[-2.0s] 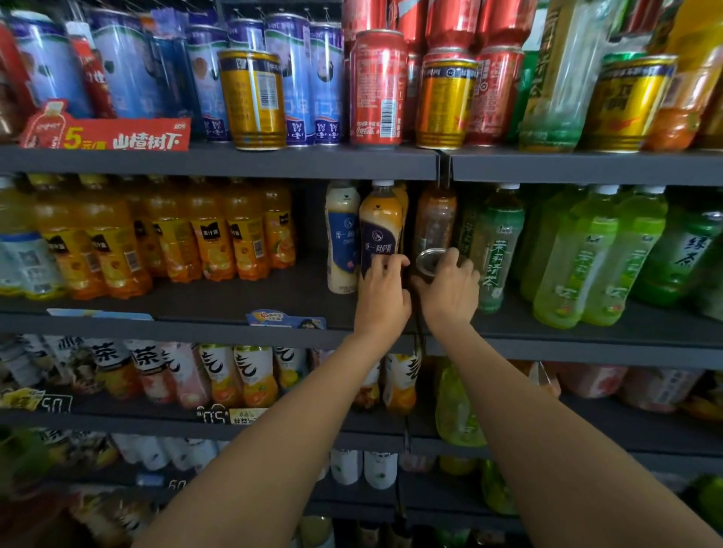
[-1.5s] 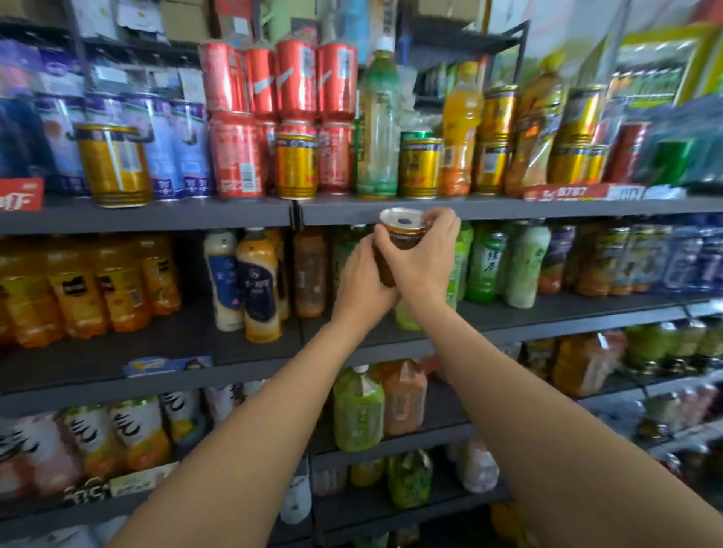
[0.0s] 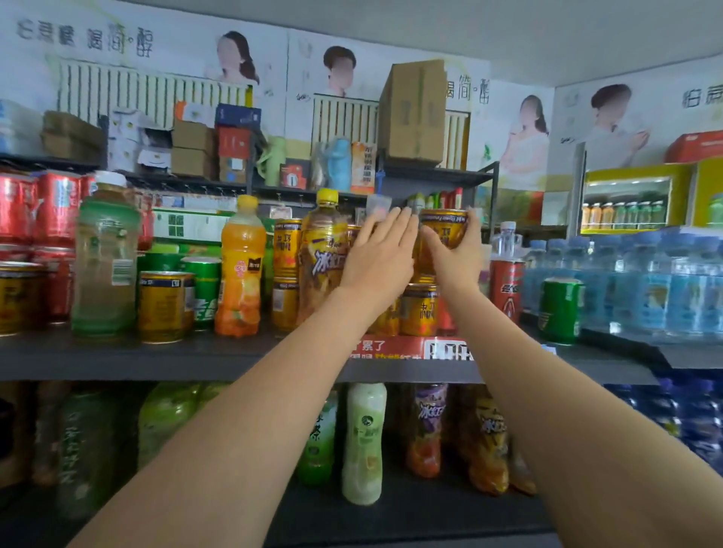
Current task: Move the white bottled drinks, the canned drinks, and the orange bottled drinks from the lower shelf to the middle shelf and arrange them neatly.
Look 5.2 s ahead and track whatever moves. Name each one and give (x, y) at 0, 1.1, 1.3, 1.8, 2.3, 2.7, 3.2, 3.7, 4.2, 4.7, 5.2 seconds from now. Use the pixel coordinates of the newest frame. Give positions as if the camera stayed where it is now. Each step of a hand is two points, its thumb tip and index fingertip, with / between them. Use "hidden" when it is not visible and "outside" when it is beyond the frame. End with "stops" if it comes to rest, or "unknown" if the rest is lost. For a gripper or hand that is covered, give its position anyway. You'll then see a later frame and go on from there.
gold Red Bull can: (443, 240) (426, 251) stops
iced tea bottle with yellow cap: (323, 258) (323, 258) (323, 258) (319, 259) (358, 241) (541, 468) (555, 477) (523, 451) (521, 442) stops
left hand: (412, 243)/(416, 198) (373, 259)/(369, 214) (310, 281)/(289, 235) (326, 293)/(280, 227) (380, 275)/(298, 203) (572, 508)/(509, 408) (577, 497)/(523, 424) (524, 466)/(503, 403) (501, 523)/(512, 455) (497, 536)/(505, 465) (438, 536)/(443, 454)
right hand: (424, 225)/(466, 206) (405, 246)/(404, 218) (325, 222)/(329, 176) (288, 230)/(311, 171) (309, 202)/(343, 112) (507, 426)/(546, 363) (539, 455)/(571, 392) (516, 440)/(536, 386) (534, 515)/(520, 452) (537, 527)/(515, 461) (482, 535)/(468, 495)

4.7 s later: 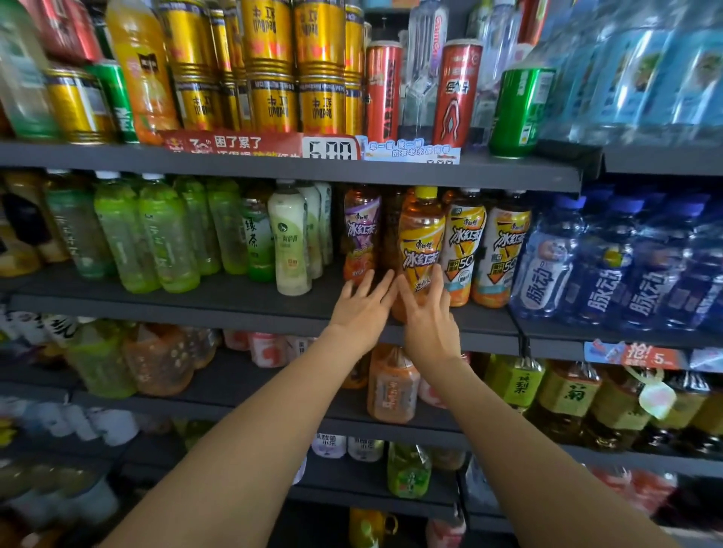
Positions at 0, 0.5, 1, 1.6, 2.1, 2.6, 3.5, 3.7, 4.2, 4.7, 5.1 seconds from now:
orange juice bottle with yellow cap: (143, 68) (143, 68) (143, 68) (147, 64) (139, 65) outside outside outside outside outside outside
left hand: (374, 320)/(399, 271) (285, 298)/(300, 241) (54, 180)/(24, 86) (47, 88)/(34, 32) (54, 99)/(43, 42) outside outside outside outside outside outside
right hand: (414, 319)/(406, 267) (327, 304)/(319, 274) (113, 166)/(108, 132) (76, 19)/outside (66, 20)/outside outside outside outside outside outside outside

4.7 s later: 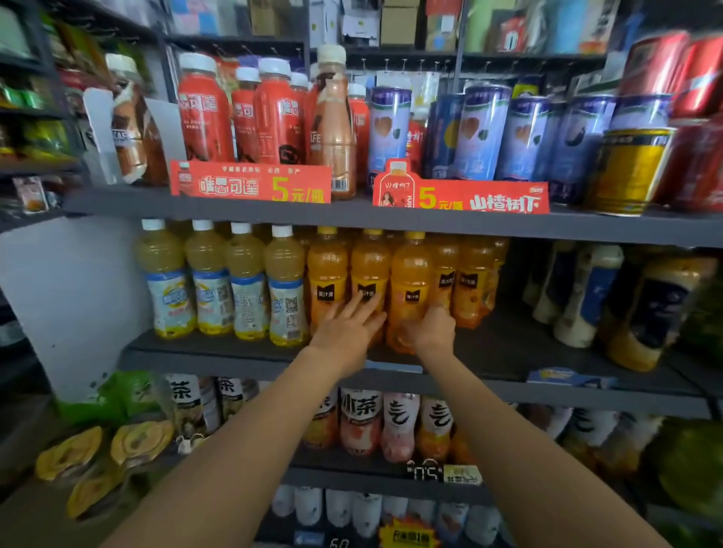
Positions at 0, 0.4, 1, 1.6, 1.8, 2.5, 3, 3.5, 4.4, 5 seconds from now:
tall blue and white drink can: (389, 133) (389, 133) (390, 143) (399, 110) (457, 32) (561, 97) (543, 160) (551, 159) (566, 144) (566, 144)
tall blue and white drink can: (481, 133) (481, 133) (481, 133) (481, 133) (481, 133) (474, 147) (497, 149) (508, 144) (515, 141) (515, 141)
gold Red Bull can: (628, 172) (628, 172) (628, 172) (628, 172) (628, 172) (628, 172) (628, 172) (628, 172) (626, 173) outside
left hand: (360, 346)/(386, 303) (374, 316)/(393, 285) (327, 155)/(327, 114) (356, 114)/(367, 74) (405, 91)/(406, 46) (503, 144)/(467, 131) (523, 146)/(495, 132) (535, 143)/(502, 129) (601, 148)/(603, 117) outside
right hand: (403, 315)/(419, 309) (409, 304)/(424, 298) (369, 120)/(384, 86) (387, 71)/(412, 43) outside (567, 52)/outside (543, 128)/(577, 90) (558, 116)/(588, 81) (601, 153)/(642, 134) outside

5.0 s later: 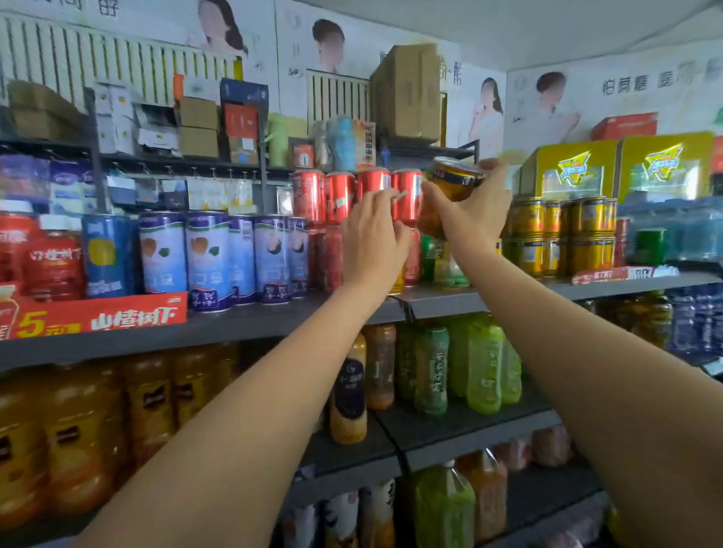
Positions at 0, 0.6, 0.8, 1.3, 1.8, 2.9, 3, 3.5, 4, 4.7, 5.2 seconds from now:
gold Red Bull can: (448, 200) (567, 234) (555, 248) (561, 258) stops
gold Red Bull can: (484, 263) (484, 263) (484, 263) (484, 263) (484, 263) (593, 199) (594, 203) (566, 214) stops
slim red can: hidden (614, 241) (614, 241) (614, 241) (614, 241) (614, 241) (614, 241) (614, 241) (614, 241) (631, 242) (645, 243)
left hand: (397, 219)/(396, 188) (511, 240)/(504, 231) (524, 241)/(520, 229) (560, 259)/(561, 240) (553, 243)/(551, 222) (603, 206)/(579, 176) (605, 210)/(576, 182) (584, 227)/(554, 194) (578, 232)/(550, 202) (643, 220)/(644, 201) (642, 232)/(641, 217)
right hand: (424, 179)/(476, 161) (560, 218)/(586, 204) (548, 232)/(568, 221) (559, 248)/(563, 235) (565, 225)/(557, 215) (585, 193)/(596, 177) (586, 197)/(596, 183) (567, 203)/(572, 188) (563, 209)/(566, 191) (646, 199)/(640, 186) (638, 234)/(632, 211)

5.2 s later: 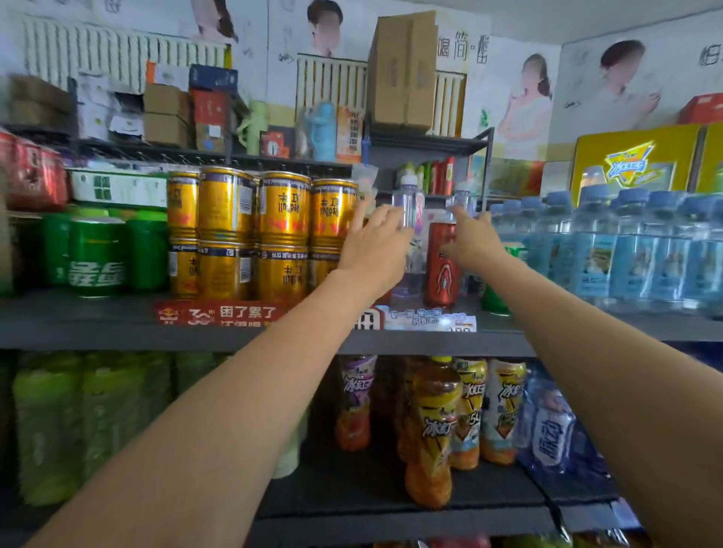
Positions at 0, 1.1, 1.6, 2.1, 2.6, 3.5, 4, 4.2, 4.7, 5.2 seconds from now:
slim red can: (443, 264) (387, 264) stops
clear water bottle with white cap: (408, 234) (408, 234) (408, 234) (411, 242) (442, 239) (484, 235) stops
green Sprite can: (503, 282) (503, 282) (503, 282) (503, 282) (503, 282) (503, 282) (489, 279) (477, 241) (303, 153) (1, 197)
left hand: (394, 242)/(413, 216) (401, 219)/(403, 187) (415, 197)/(398, 176) (410, 208)/(390, 212) (423, 213)/(414, 205) (469, 253)/(478, 227) (455, 246)/(473, 203) (446, 240)/(464, 186) (297, 204)/(276, 117) (51, 242)/outside
right hand: (444, 248)/(452, 206) (382, 247)/(389, 215) (415, 192)/(409, 160) (406, 200)/(400, 183) (425, 210)/(435, 187) (484, 217)/(482, 210) (468, 278)/(468, 234) (450, 242)/(463, 183) (292, 183)/(304, 85) outside/(54, 82)

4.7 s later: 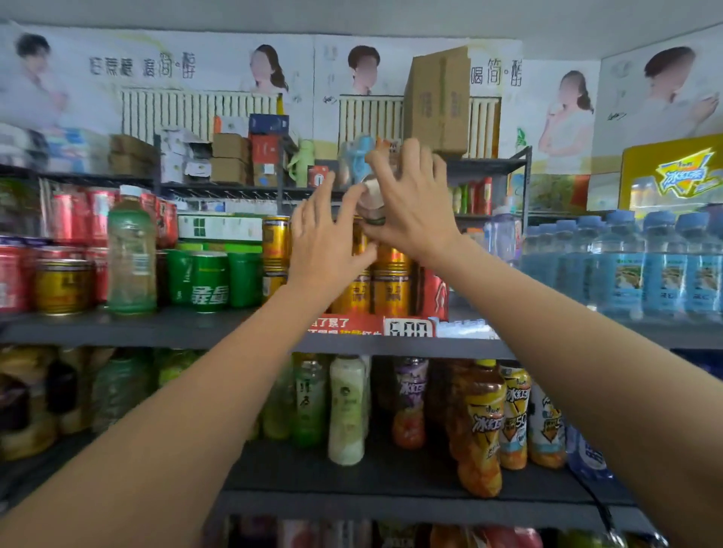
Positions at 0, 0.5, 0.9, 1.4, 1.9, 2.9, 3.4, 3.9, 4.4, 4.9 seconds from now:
green Sprite can: (381, 207) (115, 244) (124, 250) (161, 281) (152, 287) (181, 286) stops
green jasmine tea bottle with white cap: (132, 251) (132, 251) (132, 251) (132, 251) (132, 251) (132, 251) (134, 254) (71, 229) outside (12, 456)
left hand: (373, 240)/(359, 181) (223, 273)/(171, 205) (203, 275)/(180, 242) (164, 280)/(167, 236) (152, 310)/(167, 267) (125, 285)/(110, 241) (85, 283)/(73, 240) (63, 268)/(49, 232) outside (13, 462)/outside
right hand: (369, 225)/(380, 160) (181, 238)/(228, 173) (147, 221)/(197, 183) (168, 267)/(203, 249) (167, 291)/(173, 245) (145, 274)/(163, 223) (95, 242)/(127, 178) (18, 229)/(47, 145) outside outside/(2, 447)

